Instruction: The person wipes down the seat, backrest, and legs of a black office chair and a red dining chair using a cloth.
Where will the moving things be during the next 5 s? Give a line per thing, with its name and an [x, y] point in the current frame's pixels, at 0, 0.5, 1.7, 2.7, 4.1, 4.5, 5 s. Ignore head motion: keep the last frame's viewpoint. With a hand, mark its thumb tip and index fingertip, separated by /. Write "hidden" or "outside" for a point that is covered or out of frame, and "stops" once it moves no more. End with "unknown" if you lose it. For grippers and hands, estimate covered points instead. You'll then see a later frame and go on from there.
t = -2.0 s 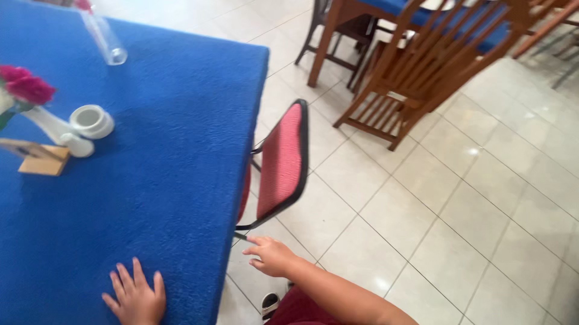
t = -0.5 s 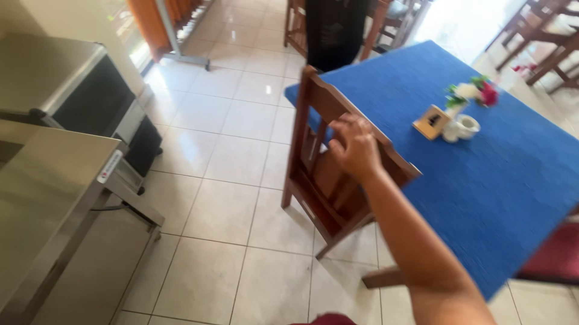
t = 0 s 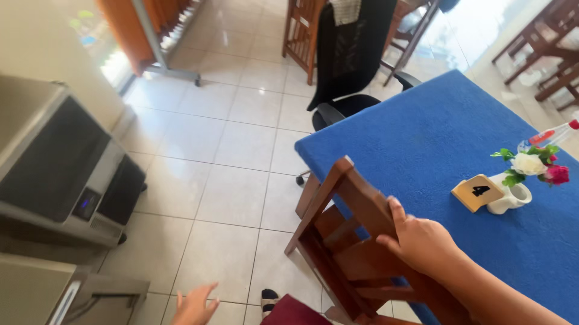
checkered cloth: [345, 11] [345, 11] [345, 11] [356, 17] [315, 9] [305, 17] [322, 12]
black office chair: [351, 77] [351, 77] [351, 77] [351, 77] [324, 60] [324, 42] [326, 48]
left hand: [219, 299]/[216, 281] [180, 183]/[179, 170] [226, 51]/[230, 45] [308, 14]/[316, 16] [338, 25]/[340, 32] [331, 11]/[339, 18] [338, 23]/[338, 31]
right hand: [385, 232]/[398, 190] [323, 115]/[328, 109] [308, 19]/[313, 17] [366, 14]/[370, 14] [307, 20]/[320, 11] [294, 26]/[304, 17] [320, 14]/[329, 15]

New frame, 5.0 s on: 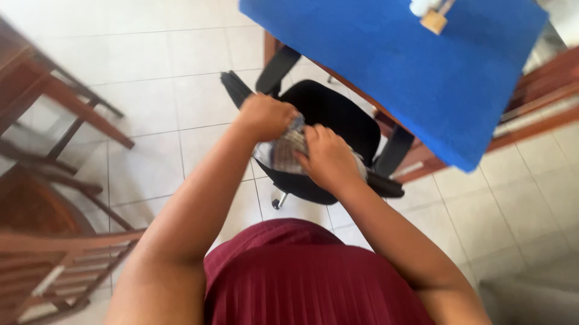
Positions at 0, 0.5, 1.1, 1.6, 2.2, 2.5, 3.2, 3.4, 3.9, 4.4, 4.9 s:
checkered cloth: [289, 150] [354, 184] [293, 145] [329, 165] [344, 163] [334, 161] [312, 160] [347, 184] [352, 182] [391, 201] [393, 159]
black office chair: [317, 140] [311, 138] [302, 127] [297, 122] [297, 122] [297, 122] [304, 122] [307, 129] [313, 135] [329, 135] [318, 150]
left hand: [291, 116]/[288, 119] [293, 106]/[282, 114] [280, 93]/[272, 102] [276, 190]/[292, 174] [208, 296]/[246, 274] [202, 294]/[246, 265] [286, 119]/[282, 122] [288, 114]/[281, 117] [280, 111]/[272, 122] [321, 118]/[314, 112] [364, 114]/[358, 96]
right hand: [294, 153]/[305, 131] [376, 204]/[381, 182] [294, 150]/[301, 125] [317, 176]/[323, 144] [345, 167]/[350, 141] [335, 179]/[340, 147] [319, 172]/[318, 143] [364, 193]/[366, 172] [379, 193]/[388, 165] [403, 201]/[412, 191] [394, 169]/[387, 156]

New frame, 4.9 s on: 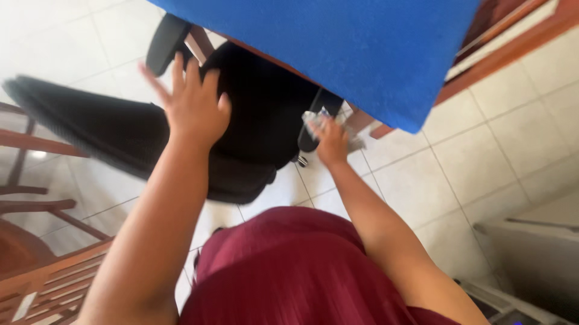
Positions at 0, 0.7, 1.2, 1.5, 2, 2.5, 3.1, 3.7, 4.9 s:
checkered cloth: [321, 125] [310, 118] [304, 124] [314, 117] [311, 159] [229, 119] outside outside [154, 48]
left hand: [223, 96]/[210, 73] [190, 128]/[179, 118] [195, 122]/[185, 114] [196, 119]/[186, 115] [203, 107]/[195, 100] [83, 147]/[77, 121] outside outside [124, 68]/[144, 64]
right hand: [322, 137]/[310, 123] [304, 142]/[299, 122] [304, 147]/[293, 131] [312, 107]/[311, 87] [310, 161]/[296, 148] [222, 94]/[195, 83] outside outside [78, 34]/[106, 22]

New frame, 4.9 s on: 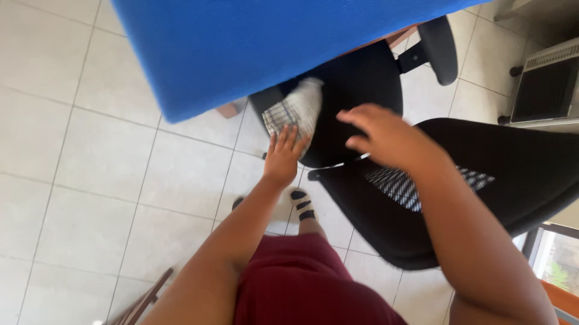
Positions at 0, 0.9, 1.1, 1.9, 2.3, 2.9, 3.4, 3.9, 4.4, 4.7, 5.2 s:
checkered cloth: [295, 113] [288, 102] [278, 90] [288, 108] [274, 103] [288, 122] [413, 160] [479, 125] [438, 135] [443, 127] [446, 126]
black office chair: [375, 149] [375, 149] [375, 149] [375, 149] [375, 149] [375, 149] [375, 149] [396, 140] [395, 143] [407, 150] [413, 141]
left hand: [292, 152]/[304, 132] [294, 137]/[300, 118] [280, 100]/[281, 81] [291, 146]/[297, 123] [279, 137]/[284, 109] [288, 142]/[287, 130] [412, 149]/[400, 132] [477, 206]/[446, 175] [454, 206]/[411, 188] [460, 201]/[414, 188] [437, 169]/[408, 168]
right hand: [350, 142]/[342, 114] [353, 167]/[338, 138] [352, 167]/[337, 140] [344, 166]/[326, 135] [343, 164]/[326, 134] [342, 165]/[317, 137] [409, 165]/[378, 128] [480, 132]/[464, 93] [449, 147]/[423, 118] [447, 139]/[426, 109] [446, 134]/[444, 117]

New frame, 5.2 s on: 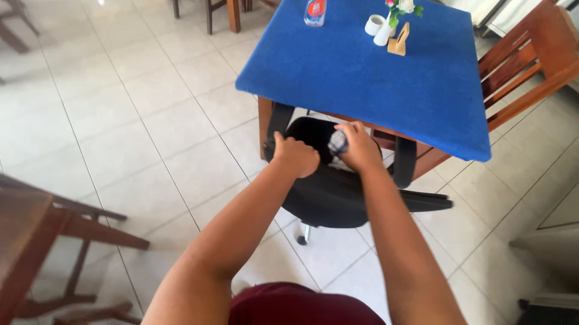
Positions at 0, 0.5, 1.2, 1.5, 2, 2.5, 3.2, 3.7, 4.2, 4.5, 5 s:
checkered cloth: [338, 143] [427, 172] [435, 199] [430, 187] [384, 193] [345, 183] [374, 188] [388, 194] [356, 189] [365, 194] [411, 202]
black office chair: [333, 179] [341, 188] [353, 187] [348, 184] [335, 181] [325, 174] [324, 174] [329, 176] [339, 177] [338, 179] [341, 181]
left hand: [314, 152]/[305, 157] [355, 174]/[341, 184] [348, 171]/[338, 179] [346, 171]/[335, 180] [326, 159]/[312, 161] [311, 152]/[306, 156] [310, 150]/[304, 158] [309, 149]/[303, 155] [306, 148]/[301, 154] [304, 151]/[299, 158] [372, 186]/[364, 187]
right hand: [339, 154]/[336, 130] [421, 171]/[434, 145] [429, 184]/[420, 188] [419, 192]/[428, 171] [376, 203]/[383, 179] [322, 196]/[332, 163] [354, 201]/[359, 172] [371, 204]/[378, 179] [322, 206]/[333, 165] [342, 207]/[349, 174] [388, 207]/[387, 183]

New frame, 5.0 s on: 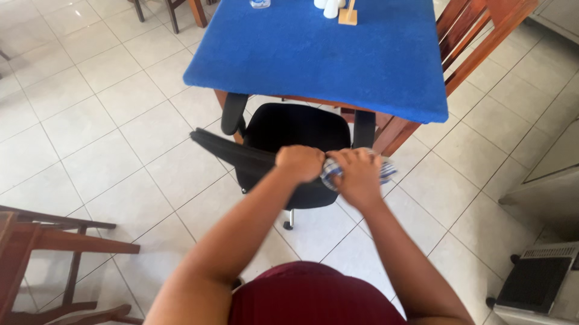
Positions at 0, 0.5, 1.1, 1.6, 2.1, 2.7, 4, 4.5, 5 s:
checkered cloth: [355, 170] [371, 172] [351, 156] [340, 167] [248, 143] [297, 156] [370, 174] [398, 207] [393, 197]
black office chair: [291, 158] [297, 156] [288, 163] [287, 176] [275, 165] [260, 158] [287, 157] [306, 163] [316, 155]
left hand: [318, 158]/[315, 162] [332, 149]/[323, 160] [326, 137]/[323, 124] [250, 181]/[254, 153] [211, 195]/[209, 175] [192, 190]/[190, 174] [361, 169]/[352, 164] [333, 152]/[323, 150] [327, 158]/[315, 170]
right hand: [334, 177]/[330, 154] [370, 157]/[362, 157] [336, 158]/[330, 134] [331, 179]/[325, 149] [228, 154]/[219, 124] [279, 167]/[272, 136] [373, 191]/[364, 162] [402, 210]/[398, 190] [394, 201]/[389, 181]

